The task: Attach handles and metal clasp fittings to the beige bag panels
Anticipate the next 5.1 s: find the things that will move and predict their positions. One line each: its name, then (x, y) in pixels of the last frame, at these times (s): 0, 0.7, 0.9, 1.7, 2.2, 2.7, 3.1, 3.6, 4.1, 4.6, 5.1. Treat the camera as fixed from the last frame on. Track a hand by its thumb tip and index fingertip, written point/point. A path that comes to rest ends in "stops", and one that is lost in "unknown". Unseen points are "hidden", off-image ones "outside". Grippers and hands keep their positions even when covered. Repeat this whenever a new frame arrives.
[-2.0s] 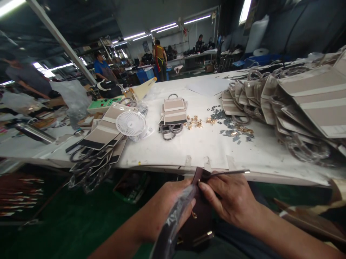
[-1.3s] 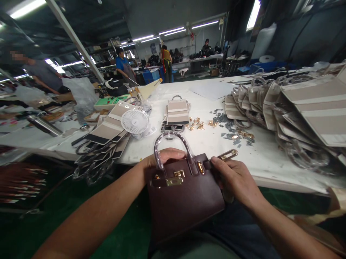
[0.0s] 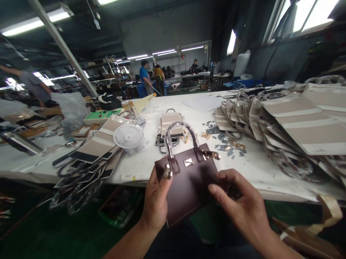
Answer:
burgundy and beige bag panel with handles: (188, 186) (237, 215) (241, 211) (230, 192) (228, 192) (228, 197) (229, 200) (237, 200) (244, 198) (243, 198) (239, 193)
metal hand tool with dark handle: hidden hidden hidden hidden (210, 172) (197, 172) (197, 174) (221, 169) (214, 174) (221, 166) (227, 159)
left hand: (172, 173)/(172, 161) (171, 176)/(165, 148) (197, 202)/(201, 186) (205, 187)/(206, 190) (205, 185)/(206, 188) (205, 186)/(206, 187) (205, 187)/(206, 188) (206, 187)/(206, 188) (201, 184)/(199, 168) (200, 180)/(203, 169) (199, 180)/(204, 169)
right hand: (209, 183)/(215, 174) (254, 164)/(242, 156) (215, 171)/(212, 170) unknown

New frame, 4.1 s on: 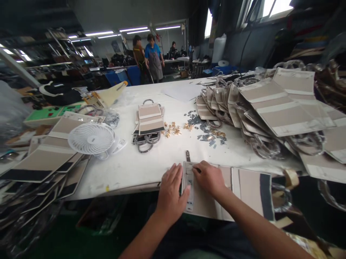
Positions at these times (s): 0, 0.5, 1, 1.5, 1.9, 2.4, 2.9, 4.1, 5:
burgundy and beige bag panel with handles: (227, 193) (226, 192) (222, 187) (219, 188) (216, 189) (215, 194) (215, 195) (220, 192) (213, 192)
metal hand tool with dark handle: (198, 170) (204, 161) (209, 153) (214, 145) (233, 157) (205, 186) (207, 187) (198, 159) (183, 157)
small silver backing plate: hidden hidden hidden hidden (214, 144) (188, 167) (187, 167) (190, 166) (190, 169)
left hand: (184, 186)/(181, 169) (184, 180)/(186, 168) (182, 179)/(187, 167) (182, 175)/(188, 168) (183, 174)/(187, 168) (185, 176)/(186, 168) (184, 173)/(183, 162) (189, 166)/(189, 165) (189, 166)/(188, 167)
right hand: (195, 169)/(194, 169) (195, 169)/(194, 173) (194, 172)/(192, 173) (208, 147)/(208, 145) (214, 145)/(214, 146) (190, 167)/(192, 170) (191, 168)/(192, 170) (207, 140)/(209, 152) (182, 145)/(189, 155)

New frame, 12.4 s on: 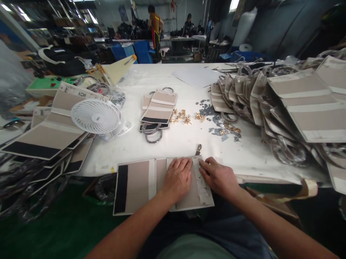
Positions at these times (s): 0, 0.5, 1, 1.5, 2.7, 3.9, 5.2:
metal hand tool with dark handle: hidden hidden hidden (230, 137) (243, 154) (219, 177) (247, 148)
small silver backing plate: hidden hidden hidden hidden (224, 138) (195, 161) (197, 161)
left hand: (190, 174)/(194, 162) (187, 171)/(192, 160) (188, 171)/(193, 160) (189, 172)/(191, 160) (190, 173)/(192, 162) (194, 165)/(194, 164) (193, 161)/(196, 161)
right hand: (202, 170)/(199, 161) (202, 168)/(197, 160) (203, 164)/(199, 160) (224, 138)/(225, 137) (225, 140)/(225, 137) (198, 165)/(197, 163) (233, 138)/(235, 138)

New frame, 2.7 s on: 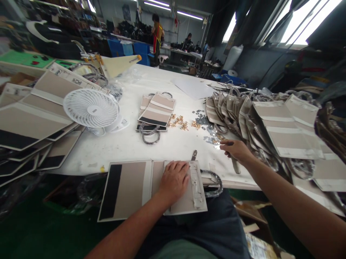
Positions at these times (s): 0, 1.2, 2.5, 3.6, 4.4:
metal hand tool with dark handle: (234, 162) (214, 181) (236, 157) (208, 178) (206, 180)
small silver backing plate: (219, 146) (193, 165) (196, 164) (194, 167) (195, 168)
small silver lock washer: hidden hidden (223, 147) (198, 181) (198, 182)
left hand: (188, 176)/(191, 165) (192, 168)/(192, 167) (191, 164)/(193, 165) (193, 167)/(193, 167) (193, 167)/(194, 167)
right hand: (220, 147)/(219, 145) (195, 169)/(194, 167) (225, 147)/(226, 147) (198, 182)/(197, 180) (198, 181)/(197, 181)

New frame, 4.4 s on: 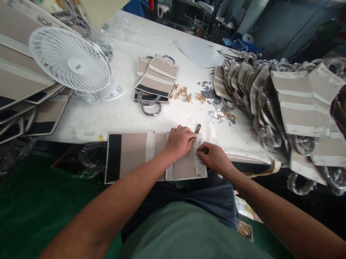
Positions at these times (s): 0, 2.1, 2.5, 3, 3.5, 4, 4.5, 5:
beige bag panel with handles and black strip: (156, 156) (160, 159) (161, 161) (162, 159) (164, 156) stops
metal hand tool with dark handle: (207, 152) (200, 121) (209, 126) (210, 124) (209, 126) (210, 126) (210, 124) (216, 145)
left hand: (195, 140)/(195, 139) (192, 135)/(186, 135) (191, 137)/(186, 138) (192, 136)/(187, 135) (202, 186)/(203, 159) (197, 183)/(202, 158) (191, 180)/(200, 158) (189, 179)/(200, 157)
right hand: (199, 153)/(197, 153) (186, 121)/(195, 132) (202, 116)/(207, 129) (200, 119)/(205, 129) (201, 117)/(206, 126) (202, 116)/(207, 126) (202, 114)/(207, 125) (228, 127)/(227, 137)

